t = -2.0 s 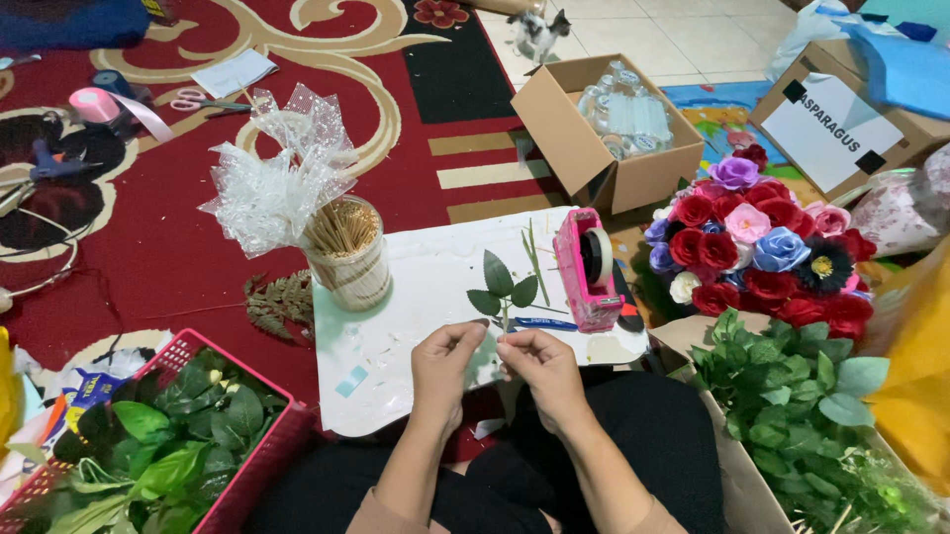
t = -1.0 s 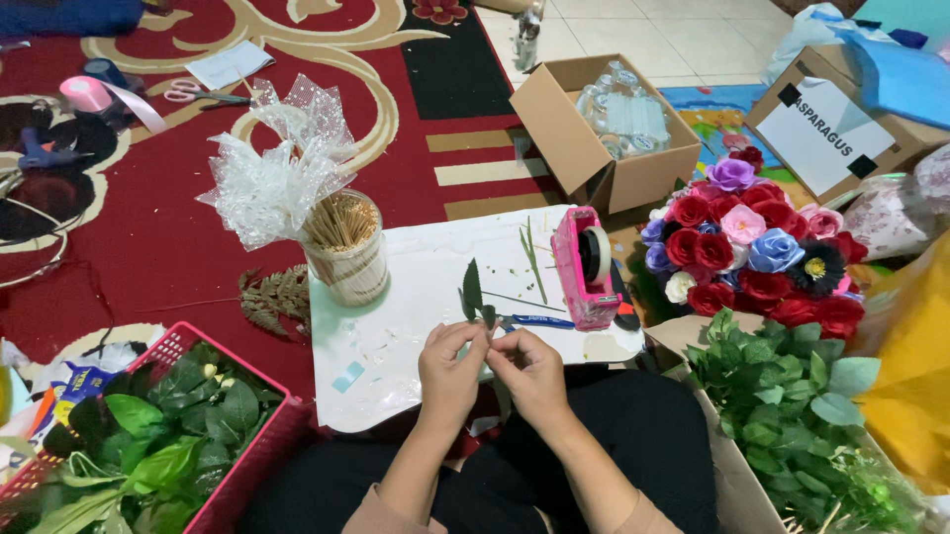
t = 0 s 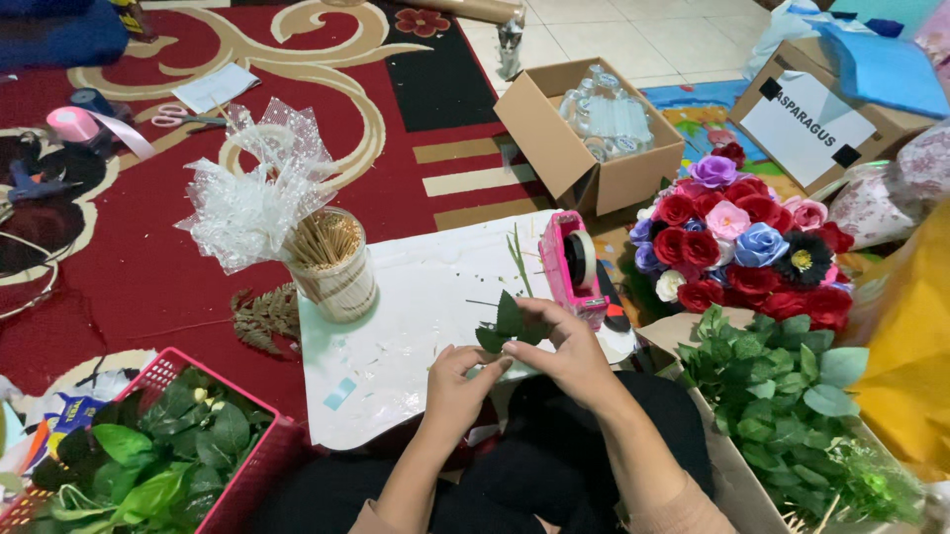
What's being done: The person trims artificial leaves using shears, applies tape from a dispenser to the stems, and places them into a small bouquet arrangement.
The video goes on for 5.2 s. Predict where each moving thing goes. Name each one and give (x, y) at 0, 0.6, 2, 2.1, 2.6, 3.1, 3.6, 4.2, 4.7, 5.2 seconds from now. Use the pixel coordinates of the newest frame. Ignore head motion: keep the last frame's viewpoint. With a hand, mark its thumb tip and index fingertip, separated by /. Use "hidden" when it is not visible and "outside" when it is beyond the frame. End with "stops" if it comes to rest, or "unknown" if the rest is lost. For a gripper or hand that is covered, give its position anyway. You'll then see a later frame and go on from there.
three-leaf artificial sprig on a stick: (509, 326) (515, 325) (537, 297) (562, 291) (880, 342) (815, 368) hidden hidden hidden hidden
left hand: (509, 361)/(505, 367) (515, 368)/(514, 373) (508, 354)/(495, 322) (496, 348)/(493, 324) (450, 330)/(452, 339) (452, 329)/(454, 336) (462, 340)/(459, 339) (425, 329)/(428, 312) (386, 317)/(386, 309) (370, 303)/(376, 300)
right hand: (509, 348)/(515, 298) (512, 346)/(514, 307) (528, 318)/(549, 271) (550, 310)/(568, 263) (862, 345)/(908, 317) (790, 384)/(821, 356) (801, 392)/(825, 357) (613, 310)/(635, 270) (431, 331)/(426, 308) (228, 429)/(210, 421)

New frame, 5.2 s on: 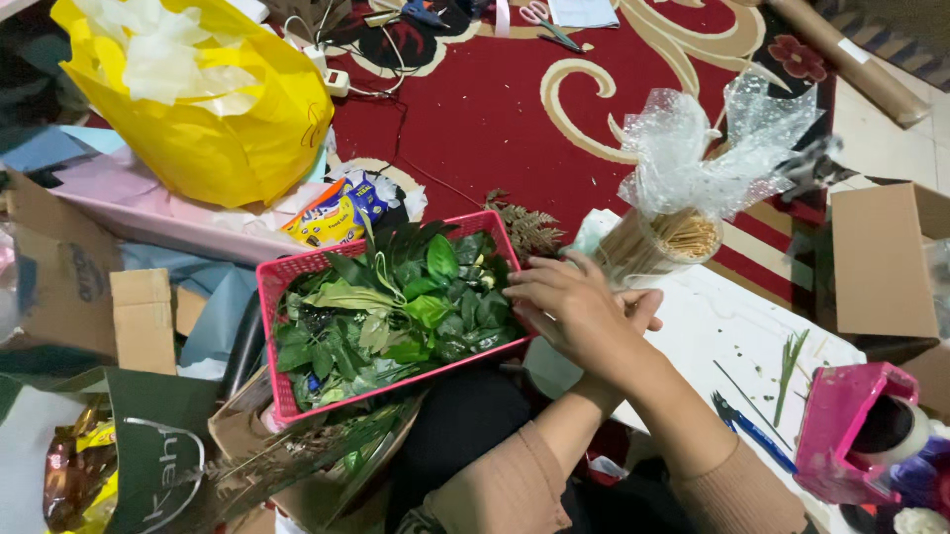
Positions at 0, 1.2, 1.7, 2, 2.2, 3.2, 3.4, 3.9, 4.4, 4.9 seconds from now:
branched sprig of glossy green leaves: hidden (546, 270) (493, 321) (510, 288) (503, 251) (649, 286) (683, 294) (719, 330) (706, 338) (695, 336)
left hand: (658, 294)/(654, 294) (632, 292)/(639, 297) (629, 287)/(635, 294) (624, 288)/(630, 295) (629, 289)/(634, 295) (636, 293)/(636, 281) (670, 320)/(671, 302) (706, 353)/(701, 338) (711, 368)/(701, 357) (708, 367)/(700, 359)
right hand: (519, 311)/(512, 294) (595, 258)/(587, 246) (540, 304)/(527, 298) (547, 273)/(535, 262) (586, 232)/(574, 216) (729, 276)/(725, 258) (772, 300)/(772, 283) (803, 344)/(806, 321) (728, 466)/(767, 426) (738, 447)/(731, 418)

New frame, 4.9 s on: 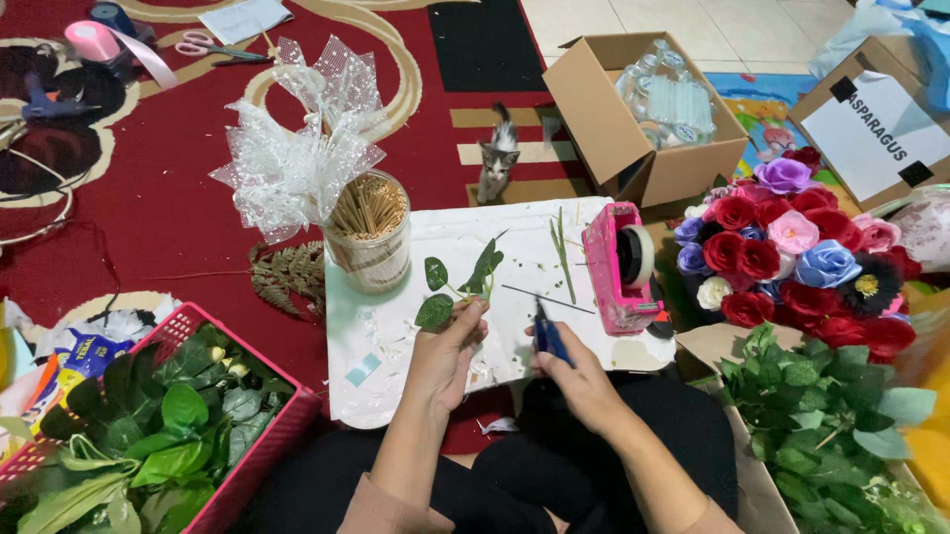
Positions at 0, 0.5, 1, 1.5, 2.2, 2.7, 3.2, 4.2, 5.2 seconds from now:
branched sprig of glossy green leaves: (459, 285) (457, 284) (461, 283) (464, 282) (475, 297) (491, 296) (480, 292) (444, 287) (437, 285)
blue-handled cutting shears: (548, 335) (517, 342) (519, 338) (517, 335) (528, 347) (529, 348) (527, 349) (509, 345) (505, 346)
left hand: (480, 306)/(478, 300) (479, 304)/(475, 299) (485, 307)/(476, 302) (485, 308)/(476, 302) (489, 309)/(477, 304) (516, 326)/(489, 310) (503, 311)/(485, 305) (484, 285)/(462, 282) (472, 287)/(445, 274)
right hand: (539, 355)/(527, 332) (504, 357)/(509, 330) (507, 354)/(513, 323) (505, 358)/(513, 321) (510, 353)/(514, 335) (519, 357)/(522, 350) (523, 357)/(526, 354) (490, 360)/(498, 337) (484, 363)/(491, 335)

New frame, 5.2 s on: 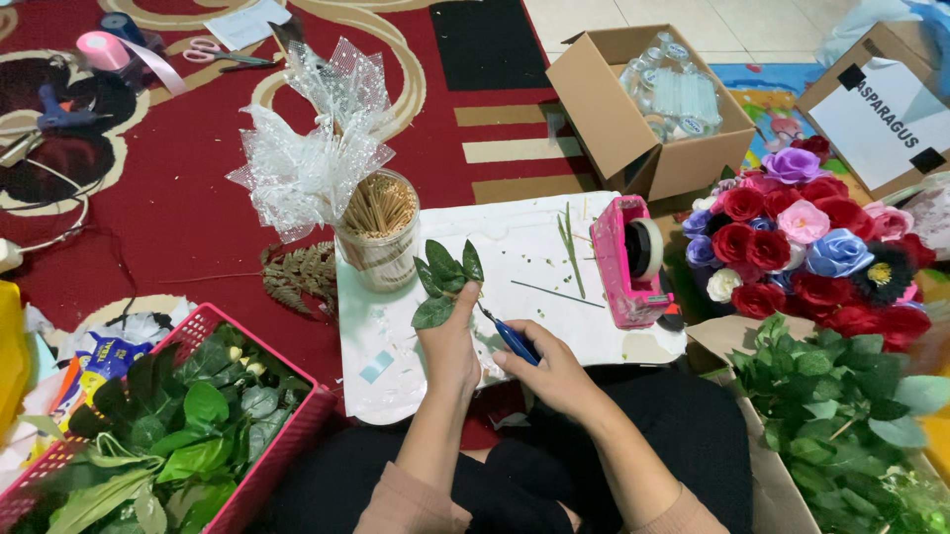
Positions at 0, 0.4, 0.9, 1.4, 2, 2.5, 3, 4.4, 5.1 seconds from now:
branched sprig of glossy green leaves: (445, 280) (445, 282) (446, 282) (450, 282) (455, 282) (466, 281) (474, 278) (470, 285) (462, 281)
blue-handled cutting shears: (514, 340) (512, 339) (510, 336) (506, 329) (508, 325) (517, 329) (556, 313) (540, 288) (524, 297)
left hand: (480, 282)/(453, 270) (478, 282)/(452, 269) (481, 281)/(455, 270) (484, 282)/(457, 272) (487, 284)/(465, 280) (497, 287)/(480, 290) (495, 295)/(485, 304) (486, 295)/(487, 298) (482, 296)/(482, 298)
right hand: (493, 356)/(500, 329) (492, 358)/(498, 331) (491, 349)/(495, 330) (498, 336)/(496, 333) (507, 333)/(503, 343) (515, 334)/(510, 348) (541, 318)/(545, 307) (527, 307)/(535, 277) (519, 313)/(524, 280)

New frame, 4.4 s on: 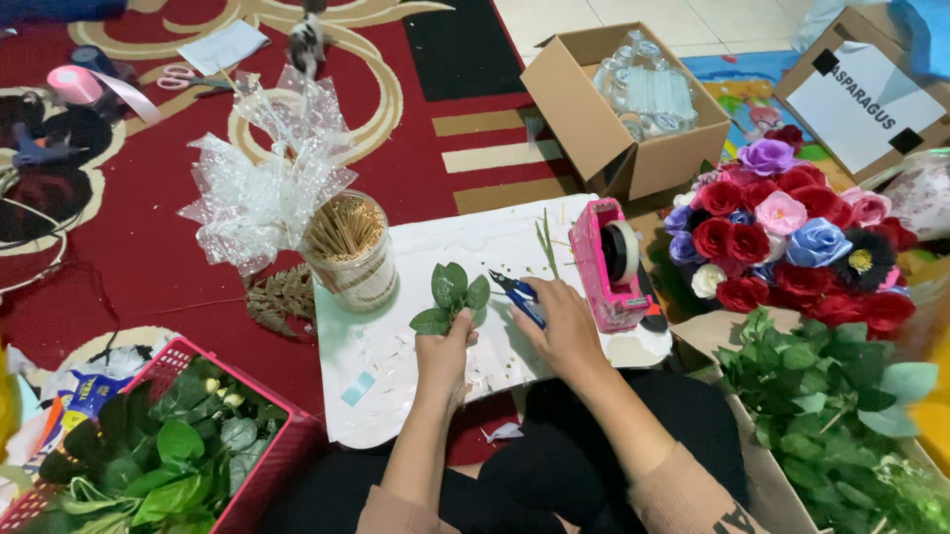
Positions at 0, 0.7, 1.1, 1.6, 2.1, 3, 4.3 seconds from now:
branched sprig of glossy green leaves: (451, 297) (443, 294) (460, 301) (468, 302) (471, 305) (471, 299) (431, 310)
blue-handled cutting shears: (520, 297) (504, 306) (508, 298) (513, 290) (514, 299) (553, 305) (553, 305)
left hand: (467, 307)/(469, 309) (464, 307)/(464, 309) (481, 317)/(480, 325) (480, 323)/(480, 337) (484, 323)/(486, 330) (487, 314)/(486, 316) (498, 325)/(500, 314)
right hand: (508, 317)/(515, 286) (501, 323)/(505, 290) (497, 317)/(499, 280) (510, 311)/(507, 271) (511, 318)/(508, 279) (495, 311)/(506, 301) (480, 354)/(480, 269)

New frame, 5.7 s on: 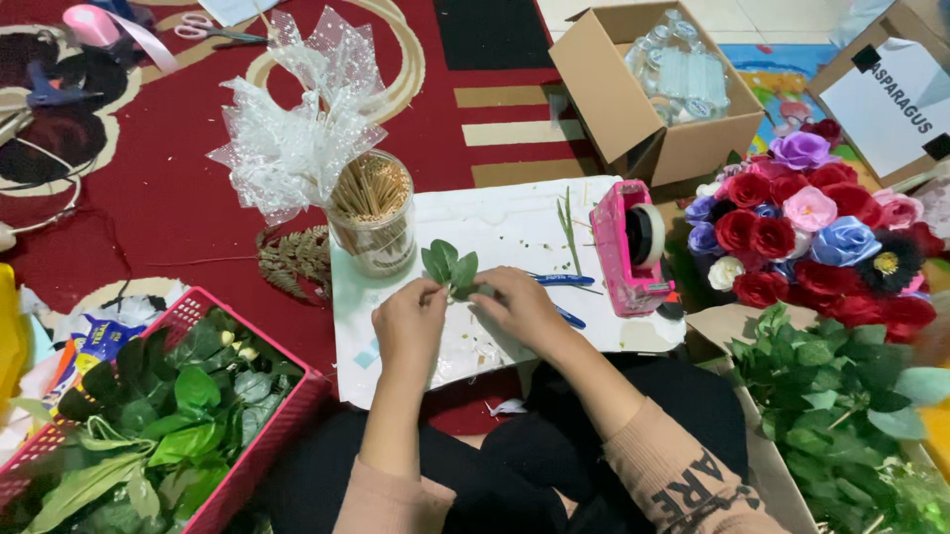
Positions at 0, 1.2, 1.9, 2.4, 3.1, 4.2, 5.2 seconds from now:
blue-handled cutting shears: (561, 292) (535, 293) (536, 293) (547, 287) (588, 266) (579, 285) (592, 298)
thin wooden skewer: hidden hidden hidden hidden (390, 208) (551, 312) (494, 266)
left hand: (446, 294)/(442, 291) (370, 185)/(389, 194) (375, 185)/(392, 192) (379, 182)/(385, 180) (408, 249)/(409, 234) (548, 327)/(552, 317) (503, 295)/(500, 251)
right hand: (475, 299)/(471, 286) (552, 321)/(555, 274) (546, 322)/(552, 273) (551, 313)/(557, 271) (595, 289)/(575, 255) (597, 309)/(559, 266) (601, 274)/(571, 274)

